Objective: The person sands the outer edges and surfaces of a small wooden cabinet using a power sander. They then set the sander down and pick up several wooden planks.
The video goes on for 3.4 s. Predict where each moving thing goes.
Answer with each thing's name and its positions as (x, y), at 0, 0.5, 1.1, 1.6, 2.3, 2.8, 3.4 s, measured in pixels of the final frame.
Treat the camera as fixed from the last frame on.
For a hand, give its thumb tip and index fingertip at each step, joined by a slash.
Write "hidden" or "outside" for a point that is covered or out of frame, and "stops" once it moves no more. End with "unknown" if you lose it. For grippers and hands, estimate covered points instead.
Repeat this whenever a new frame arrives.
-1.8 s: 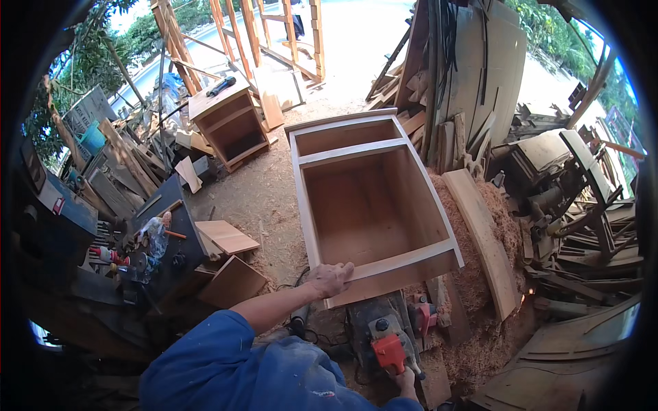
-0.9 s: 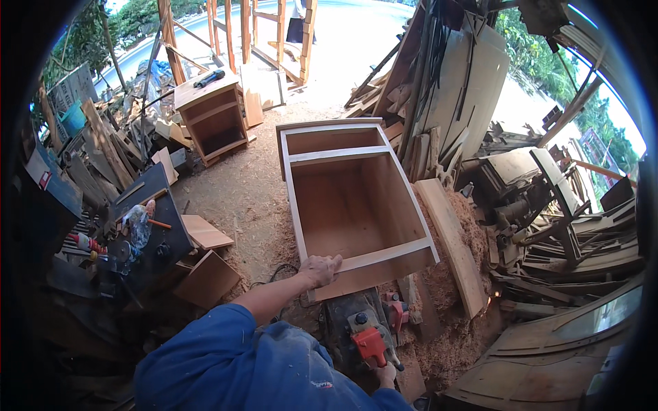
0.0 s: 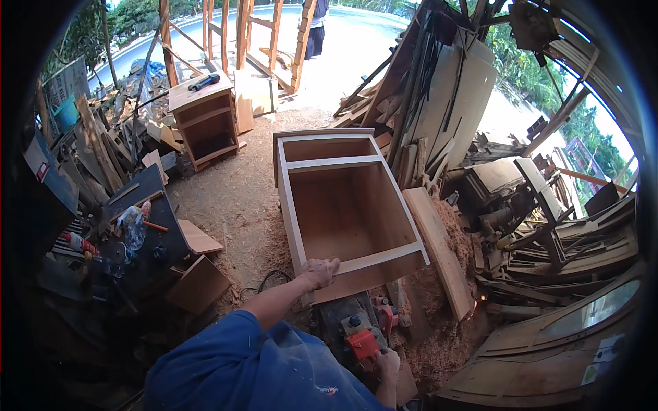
wooden cabinet with pale face frame: (347, 212) (338, 206) (334, 199) stops
left hand: (333, 278)/(332, 267) (312, 188)/(309, 176) (290, 177)/(290, 174) (294, 183)/(291, 177) (321, 181)/(316, 173) stops
right hand: (376, 351)/(383, 349) (357, 277)/(366, 275) (346, 273)/(370, 280) stops

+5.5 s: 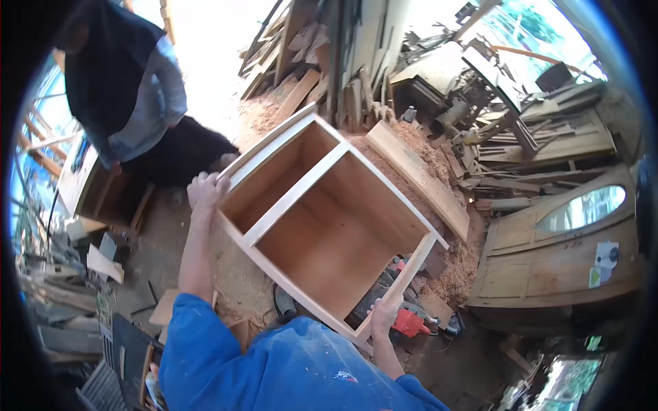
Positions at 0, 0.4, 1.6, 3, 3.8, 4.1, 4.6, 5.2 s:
wooden cabinet with pale face frame: (321, 221) (332, 225) (341, 246) (419, 301) hidden hidden hidden hidden
left hand: (232, 171)/(223, 166) (224, 178)/(220, 180) (361, 331)/(346, 316) (391, 357)/(394, 350) (448, 360)/(447, 357) (491, 365)/(490, 362) (487, 357)/(485, 353) (519, 357)/(516, 358)
right hand: (380, 303)/(400, 295) (376, 301)/(395, 296) (367, 375)/(368, 373) outside/(388, 410) outside outside (461, 404)/(460, 403) (471, 406)/(471, 407)

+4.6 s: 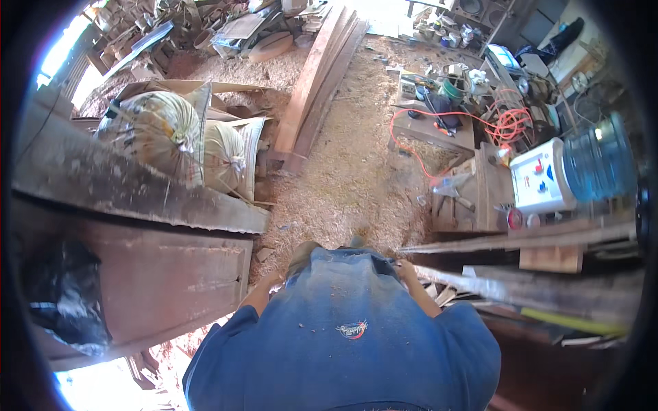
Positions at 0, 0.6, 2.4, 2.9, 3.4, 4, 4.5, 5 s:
yellow corded disc sander: hidden hidden (175, 116) (175, 116) (175, 120) (173, 117) (172, 73) (197, 71)
left hand: (288, 275)/(285, 279) (280, 134)/(287, 140) (230, 67)/(231, 73) (260, 59)/(261, 59) (222, 31)/(228, 30) (214, 35)/(217, 34) (231, 39)/(233, 42) (252, 27)/(254, 28)
right hand: (392, 269)/(391, 266) (407, 188)/(408, 190) (269, 23)/(270, 23) (195, 80)/(195, 82) (178, 119)/(178, 124) (169, 116)/(170, 121) (186, 79)/(187, 83) (211, 53)/(212, 59)

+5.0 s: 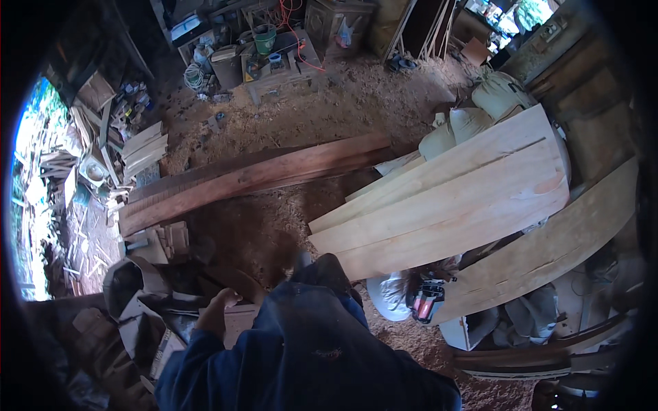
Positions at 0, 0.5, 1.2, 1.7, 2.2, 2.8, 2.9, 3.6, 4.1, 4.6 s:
yellow corded disc sander: (370, 322) (345, 244) hidden hidden (403, 106) (455, 56) (460, 45) (474, 31) (482, 31) (486, 31)
left hand: (239, 294)/(236, 295) (233, 195)/(231, 196) (325, 109)/(319, 119) (345, 75)/(342, 79) (345, 62)/(341, 65) (432, 50)/(427, 55) (444, 50)/(440, 57) (471, 32)/(471, 37) (478, 32)/(478, 37) (484, 26)/(485, 32)
right hand: (343, 307)/(346, 304) (350, 235)/(350, 240) (376, 144)/(376, 151) (392, 109)/(390, 117) (405, 102)/(401, 107) (450, 52)/(452, 58) (457, 44)/(459, 47) (475, 30)/(474, 29) (483, 31)/(482, 30) (500, 34)/(501, 36)

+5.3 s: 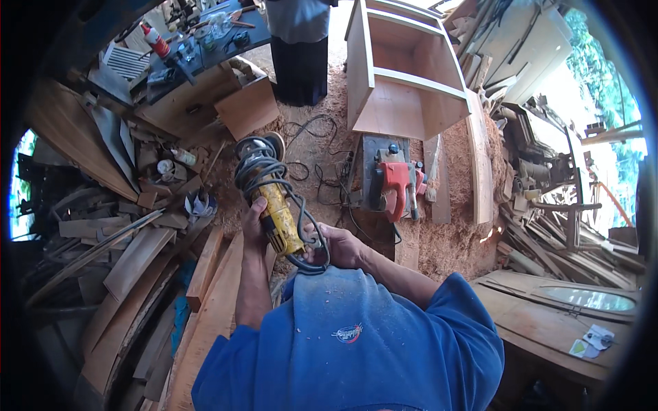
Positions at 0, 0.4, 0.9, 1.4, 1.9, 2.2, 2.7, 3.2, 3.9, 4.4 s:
yellow corded disc sander: (271, 200) (242, 179) (222, 144) (228, 151) (262, 121) (283, 105) (279, 112) (254, 93) (307, 100) (303, 118)
left hand: (265, 202)/(264, 181) (246, 176)/(219, 152) (222, 141)/(201, 124) (207, 144)/(227, 128) (231, 127)/(256, 126) (257, 132)/(282, 138) (248, 130)/(267, 142) (277, 107)/(290, 123) (288, 93)/(298, 110) (292, 99)/(312, 119)
right hand: (322, 225)/(306, 233) (281, 190)/(272, 206) (253, 151)/(243, 140) (268, 116)/(253, 116) (308, 64)/(277, 76) (331, 61)/(302, 69) (332, 41)/(320, 47) (428, 76)/(426, 86) (558, 234)/(547, 231) (373, 102)/(359, 82)

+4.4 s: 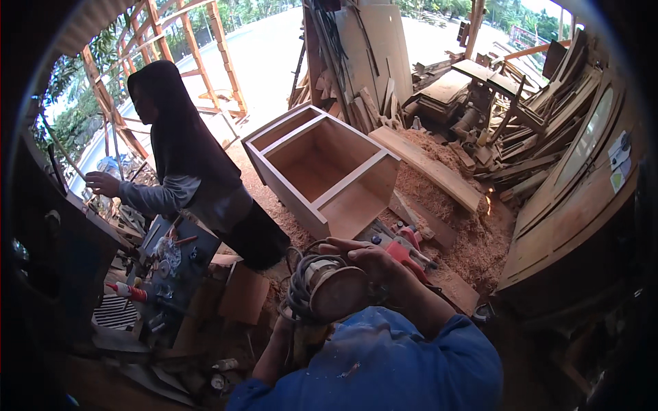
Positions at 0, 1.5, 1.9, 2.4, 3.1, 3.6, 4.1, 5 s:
yellow corded disc sander: (317, 303) (300, 364) (290, 375) (291, 389) (277, 378) (252, 391) (259, 391) (254, 372)
left hand: (293, 293)/(318, 292) (286, 353)/(298, 353) (273, 374)/(287, 364) (285, 380)/(292, 377) (287, 377)/(287, 372) (258, 403)/(260, 377) (263, 380)/(270, 378) (263, 390)/(271, 385)
right hand: (354, 256)/(330, 247) (278, 337)/(266, 331) (270, 319)/(260, 313) (232, 274)/(225, 276) (215, 227)/(206, 221) (267, 179)/(259, 177) (307, 65)/(301, 57) (417, 19)/(409, 17)

